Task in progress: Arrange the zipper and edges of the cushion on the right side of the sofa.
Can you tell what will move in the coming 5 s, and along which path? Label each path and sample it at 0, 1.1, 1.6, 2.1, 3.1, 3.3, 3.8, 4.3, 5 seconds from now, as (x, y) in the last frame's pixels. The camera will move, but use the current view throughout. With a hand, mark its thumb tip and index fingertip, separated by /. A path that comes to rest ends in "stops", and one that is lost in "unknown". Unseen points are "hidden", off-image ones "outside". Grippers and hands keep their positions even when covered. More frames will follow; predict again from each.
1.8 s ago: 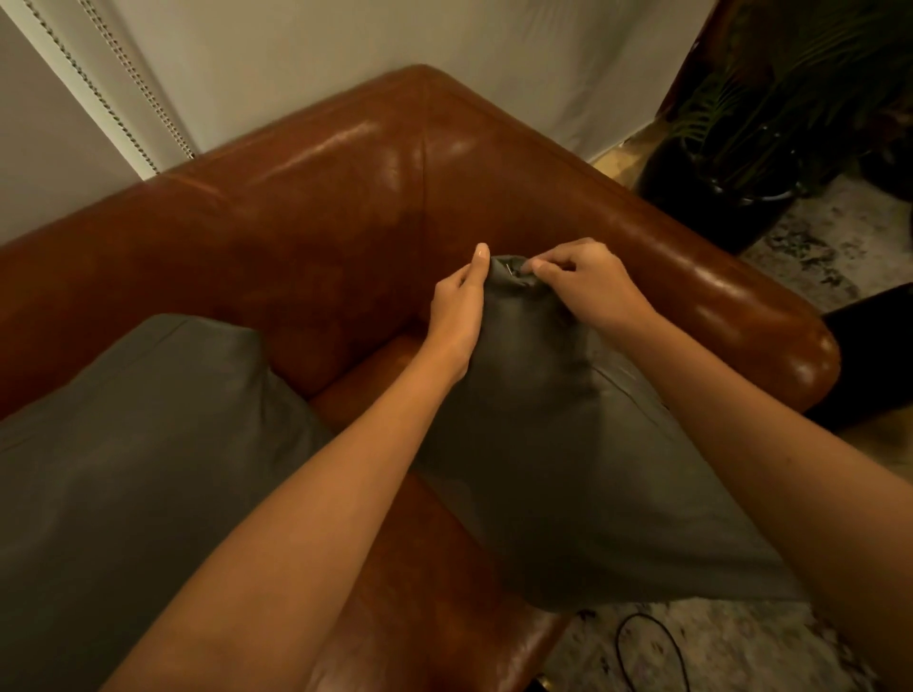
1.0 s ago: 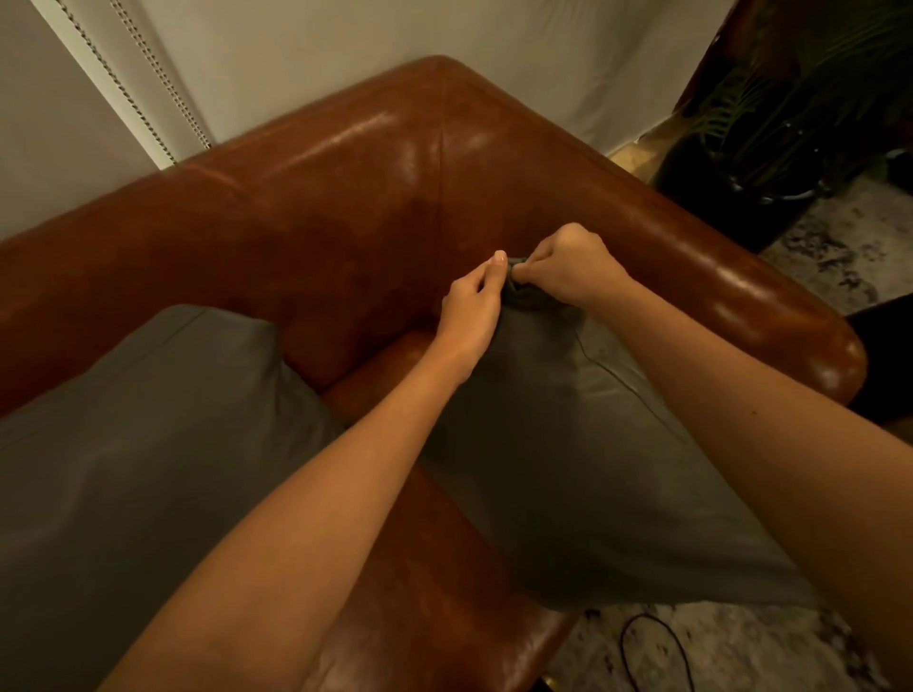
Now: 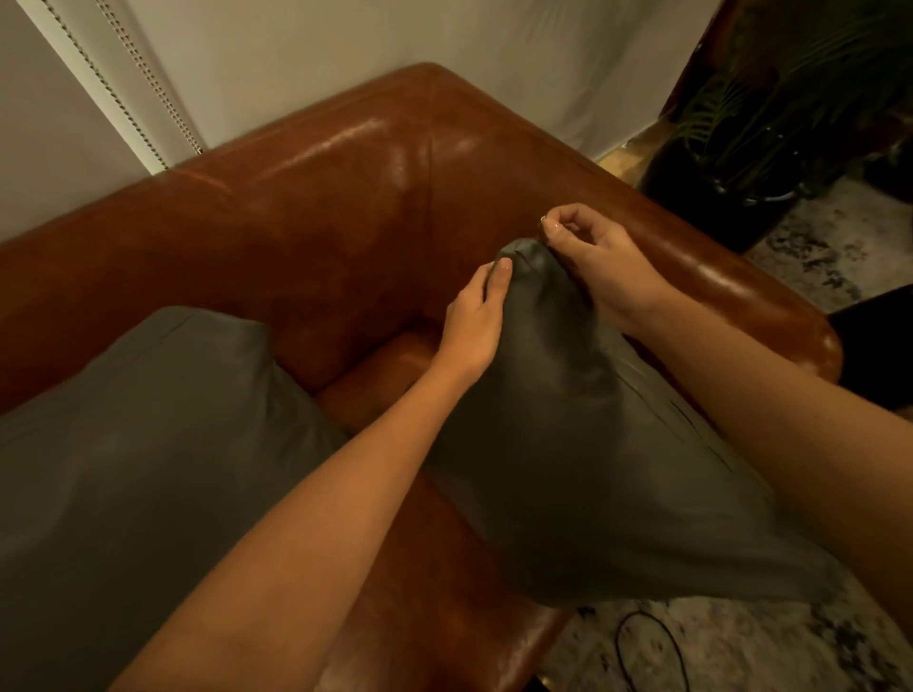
grey fabric cushion: (592, 449) (578, 439) (583, 383) (643, 429) (687, 451) (707, 409) (590, 438) (583, 432) (579, 435)
left hand: (504, 260)/(512, 262) (482, 363)/(447, 329) (517, 289)/(487, 240) (601, 397)/(602, 348) (551, 343)/(518, 298) (625, 278)/(589, 215) (636, 447)/(645, 384) (753, 482)/(745, 408) (721, 495)/(728, 429)
right hand: (540, 217)/(532, 230) (565, 369)/(594, 357) (653, 367)/(657, 351) (790, 242)/(853, 175) (615, 277)/(623, 260) (780, 225)/(785, 214) (732, 471)/(729, 462) (742, 456)/(727, 432) (715, 465)/(693, 453)

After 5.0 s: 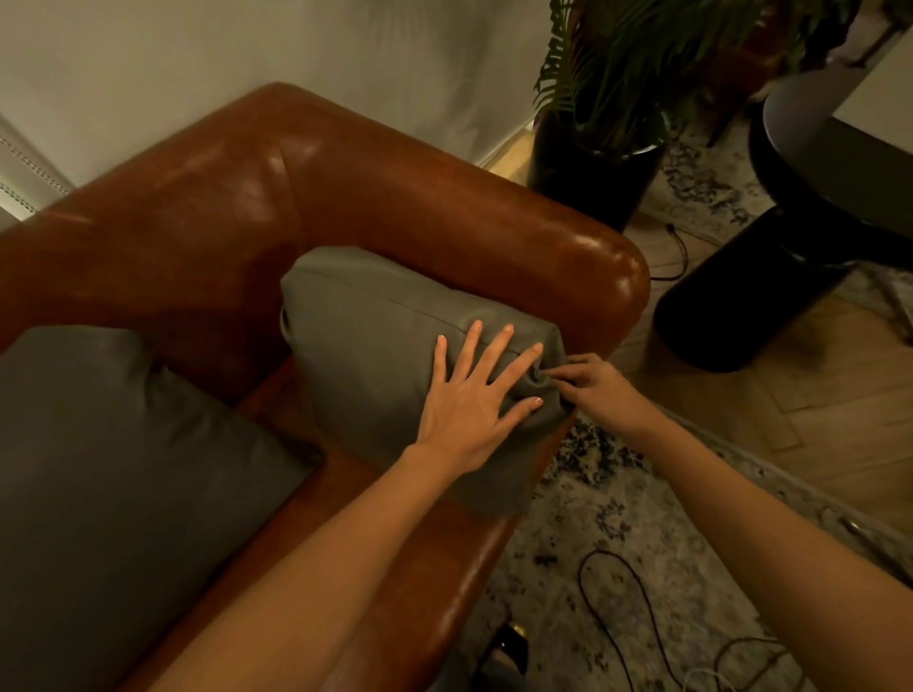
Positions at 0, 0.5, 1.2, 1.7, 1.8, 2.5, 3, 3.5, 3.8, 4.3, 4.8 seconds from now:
grey fabric cushion: (425, 374) (429, 372) (429, 374) (413, 380) (412, 381) (441, 372) (426, 372) (406, 391) (409, 384) (421, 386) (430, 381)
left hand: (534, 396)/(534, 341) (528, 384)/(524, 326) (581, 389)/(588, 333) (548, 414)/(550, 384) (549, 412)/(550, 381) (558, 393)/(540, 314) (329, 308)/(293, 282) (307, 307)/(306, 289) (307, 283)/(309, 276) (304, 283)/(319, 284) (318, 276)/(335, 278)
right hand: (546, 377)/(536, 373) (588, 345)/(589, 347) (597, 360)/(564, 364) (553, 401)/(543, 401) (553, 396)/(549, 394) (610, 345)/(609, 336) (424, 237)/(413, 241) (286, 261)/(300, 269) (307, 258)/(313, 258) (331, 267)/(342, 262) (337, 238)/(363, 257)

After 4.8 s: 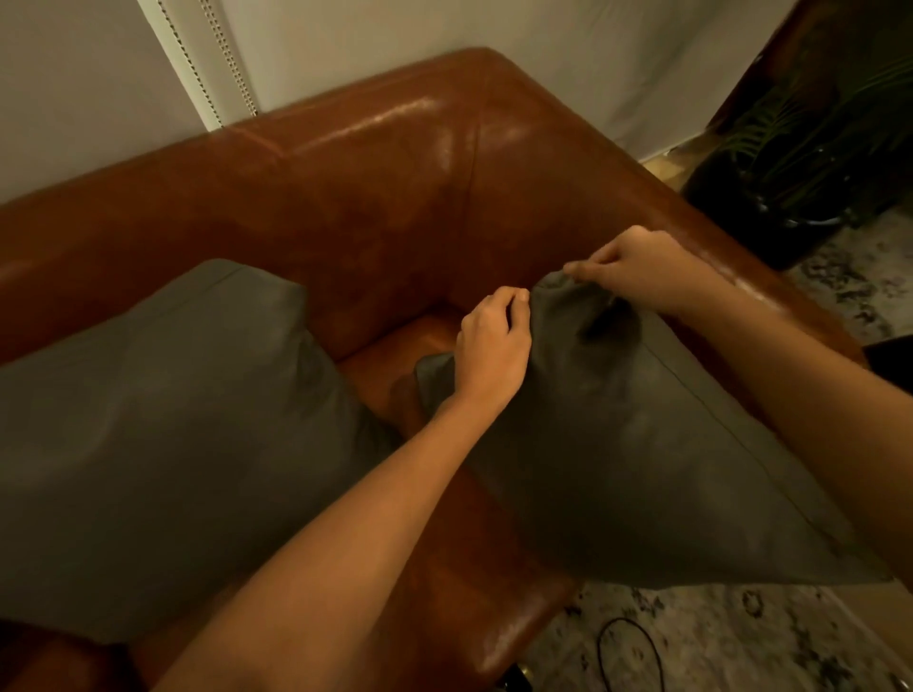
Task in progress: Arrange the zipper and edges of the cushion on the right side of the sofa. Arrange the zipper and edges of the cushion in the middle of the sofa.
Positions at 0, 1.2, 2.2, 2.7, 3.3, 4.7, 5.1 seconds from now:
grey fabric cushion: (616, 449) (604, 451) (589, 411) (609, 418) (616, 412) (532, 417) (532, 417)
left hand: (520, 291)/(527, 295) (538, 277)/(530, 256) (518, 236)/(520, 238) (568, 396)/(569, 327) (578, 390)/(584, 323) (114, 411)/(78, 360) (125, 423)/(97, 395)
right hand: (560, 258)/(573, 285) (546, 286)/(535, 296) (627, 295)/(618, 289) (591, 430)/(592, 371) (602, 397)/(611, 341) (257, 265)/(260, 269) (272, 280)/(269, 280)

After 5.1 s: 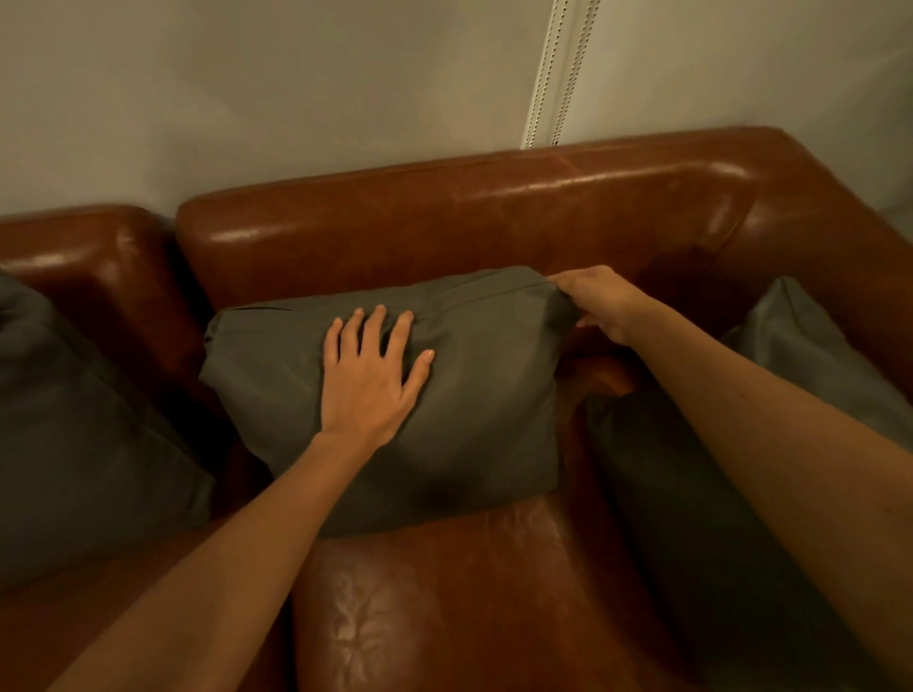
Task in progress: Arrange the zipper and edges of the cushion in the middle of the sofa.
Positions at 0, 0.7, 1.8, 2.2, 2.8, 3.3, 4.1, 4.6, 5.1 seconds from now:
grey fabric cushion: (399, 397) (402, 403) (404, 406) (407, 406) (410, 395) (406, 411) (397, 412) (402, 415) (404, 420)
left hand: (423, 351)/(398, 323) (507, 320)/(472, 289) (498, 327)/(462, 310) (500, 329)/(468, 289) (209, 342)/(194, 320) (200, 355)/(214, 368) (161, 304)/(162, 325) (182, 298)/(193, 291) (220, 370)/(258, 390)
right hand: (555, 278)/(542, 278) (551, 324)/(546, 319) (581, 286)/(576, 283) (591, 261)/(580, 264) (350, 332)/(353, 297) (257, 355)/(278, 305) (265, 354)/(283, 311) (224, 298)/(217, 297) (207, 314)/(191, 259)

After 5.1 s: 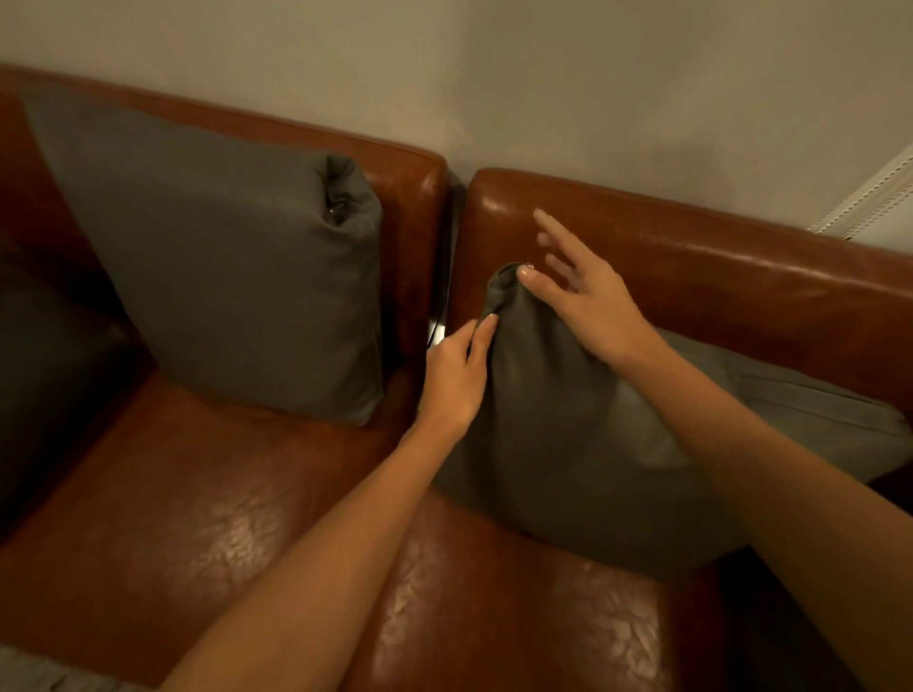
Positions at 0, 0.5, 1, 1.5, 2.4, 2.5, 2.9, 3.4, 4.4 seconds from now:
grey fabric cushion: (628, 435) (618, 436) (609, 429) (610, 429) (773, 420) (819, 393) (655, 392) (639, 402) (674, 416)
left hand: (488, 317)/(498, 346) (488, 299)/(474, 269) (468, 267)/(459, 270) (470, 268)/(479, 311) (534, 266)/(507, 252) (573, 213)/(542, 202) (576, 231)/(538, 198) (503, 234)/(505, 238) (569, 237)/(581, 259)
right hand: (521, 269)/(525, 220) (520, 267)/(513, 269) (508, 267)/(500, 268) (464, 347)/(484, 281) outside outside (873, 377)/(877, 364) (556, 311)/(585, 243) (585, 254)/(588, 271)

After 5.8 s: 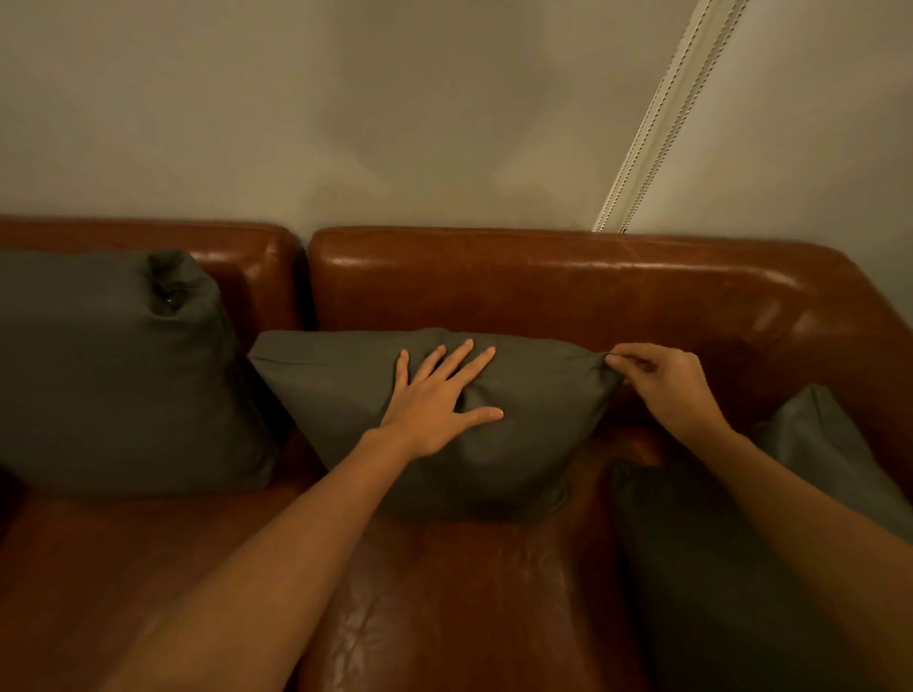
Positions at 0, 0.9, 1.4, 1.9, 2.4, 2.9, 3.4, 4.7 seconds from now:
grey fabric cushion: (442, 421) (450, 413) (475, 414) (470, 392) (470, 389) (469, 379) (472, 400) (470, 405)
left hand: (499, 409)/(490, 344) (278, 329)/(288, 343) (322, 300)/(310, 317) (462, 410)/(468, 353) (475, 359)/(464, 319) (414, 348)/(400, 303) (367, 381)/(327, 374) (451, 415)/(443, 375)
right hand: (610, 359)/(604, 354) (626, 348)/(624, 343) (635, 324)/(649, 321) (518, 387)/(521, 338) (484, 353)/(500, 319) (542, 349)/(559, 313) (593, 403)/(607, 408) (546, 413)/(555, 379)

